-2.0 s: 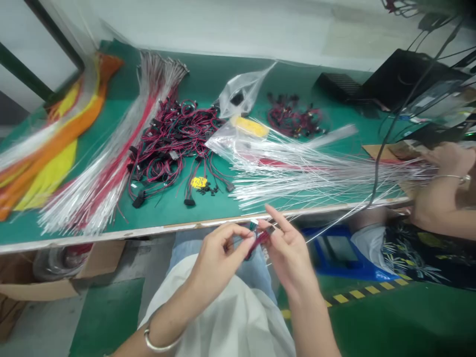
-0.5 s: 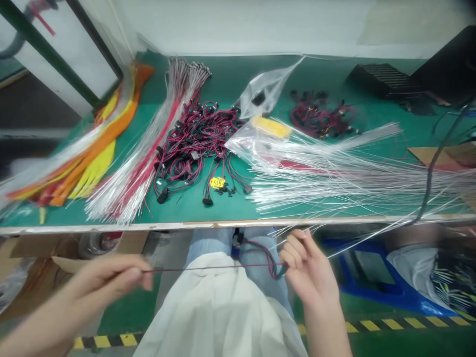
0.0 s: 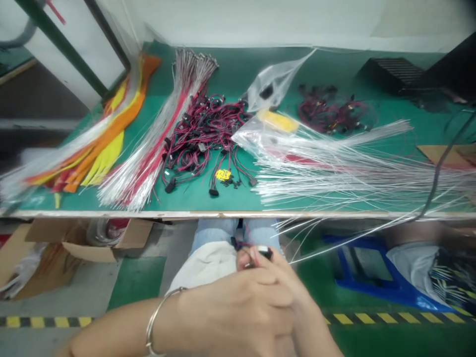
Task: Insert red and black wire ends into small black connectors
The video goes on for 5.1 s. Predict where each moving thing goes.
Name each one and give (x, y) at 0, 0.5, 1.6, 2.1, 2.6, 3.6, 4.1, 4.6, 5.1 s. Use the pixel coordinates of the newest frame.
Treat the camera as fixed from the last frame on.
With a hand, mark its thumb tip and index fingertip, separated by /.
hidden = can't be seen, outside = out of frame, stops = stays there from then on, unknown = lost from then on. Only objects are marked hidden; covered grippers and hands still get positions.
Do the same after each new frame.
red and black wire harness with black connector: (263, 255) (288, 247) (281, 250) (295, 252) (295, 253) (293, 255) (292, 255) (293, 244) (281, 252)
left hand: (279, 331)/(267, 337) (286, 314)/(292, 313) (220, 174)/(219, 178) (233, 171)/(230, 173) (275, 227)/(267, 230) (273, 227)/(268, 226) (271, 231)/(270, 228) (272, 238)/(269, 223) (257, 252)/(259, 256)
right hand: (248, 250)/(244, 266) (269, 241)/(263, 249) (262, 245)/(262, 256) (276, 244)/(276, 258) (274, 239)/(276, 260) (272, 240)/(271, 253) (271, 242)/(272, 255) (269, 240)/(279, 235) (251, 252)/(255, 253)

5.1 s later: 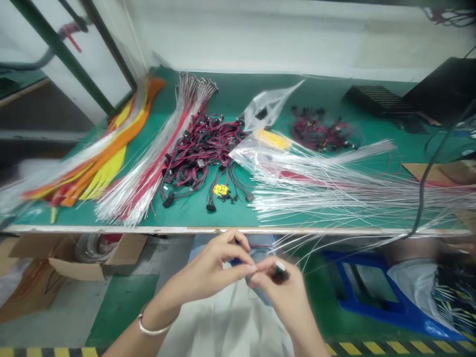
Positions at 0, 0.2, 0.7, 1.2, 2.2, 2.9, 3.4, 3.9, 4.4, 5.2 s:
red and black wire harness with black connector: (277, 272) (270, 273) (280, 265) (289, 266) (291, 281) (287, 269) (283, 272) (287, 256) (283, 272) (276, 269)
left hand: (253, 272)/(255, 276) (229, 240)/(230, 247) (234, 205)/(235, 205) (260, 233)/(257, 235) (263, 250)/(264, 251) (258, 256)/(262, 240) (257, 258)/(260, 265) unknown
right hand: (248, 272)/(252, 273) (247, 275)/(252, 284) (261, 256)/(256, 262) (268, 255)/(262, 264) (266, 266)/(262, 274) (264, 262)/(264, 257) (257, 264)/(254, 267) (283, 252)/(284, 272) (288, 239)/(258, 236) (292, 248)/(260, 232)

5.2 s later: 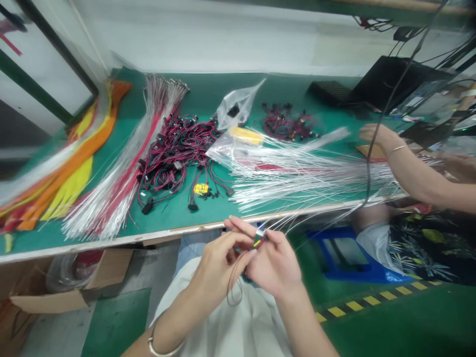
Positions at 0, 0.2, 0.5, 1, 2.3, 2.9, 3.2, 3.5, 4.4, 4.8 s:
red and black wire harness with black connector: (251, 250) (253, 253) (260, 254) (263, 249) (266, 241) (267, 243) (268, 248) (266, 257) (250, 254) (263, 232)
small yellow wire sleeve: (257, 244) (258, 246) (264, 251) (264, 249) (267, 244) (268, 247) (270, 255) (266, 260) hidden hidden
left hand: (253, 252)/(253, 247) (258, 253)/(256, 249) (259, 256)/(267, 248) (260, 256)/(267, 248) (259, 247)/(264, 247) (260, 247)/(265, 245) (262, 254)/(263, 257) (263, 257)/(261, 263) unknown
right hand: (263, 229)/(234, 220) (265, 233)/(236, 218) (276, 240)/(240, 216) (276, 241)/(242, 213) (275, 224)/(254, 213) (286, 229)/(257, 211) (283, 230)/(249, 220) (281, 237)/(245, 231) (255, 223)/(241, 219) (251, 233)/(248, 241)

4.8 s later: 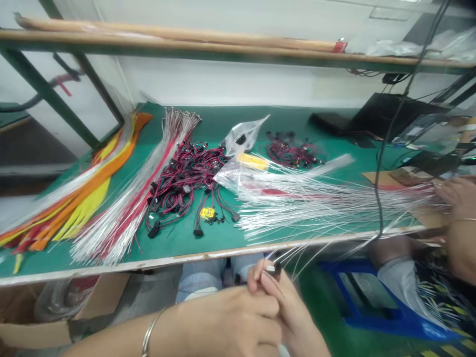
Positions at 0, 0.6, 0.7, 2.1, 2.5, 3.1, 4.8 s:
red and black wire harness with black connector: (273, 269) (265, 277) (265, 282) hidden hidden (272, 289) (281, 284)
left hand: (267, 349)/outside (240, 288)/(251, 260) (238, 279)/(247, 263) unknown
right hand: (261, 271)/(257, 278) (252, 269)/(253, 284) (247, 279)/(248, 295) unknown

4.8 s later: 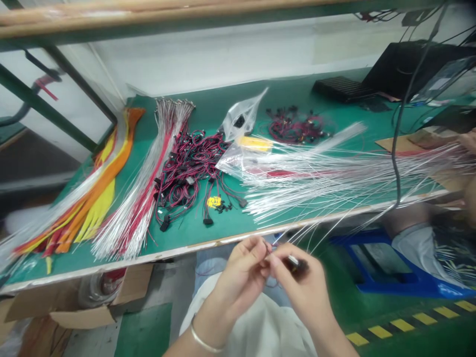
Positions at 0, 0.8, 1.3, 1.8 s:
red and black wire harness with black connector: (295, 265) (278, 268) (279, 266) (269, 259)
left hand: (267, 243)/(265, 247) (238, 253)/(242, 262) unknown
right hand: (271, 256)/(270, 271) (256, 268)/(260, 267) (279, 260)/(279, 267) (273, 226)/(263, 238)

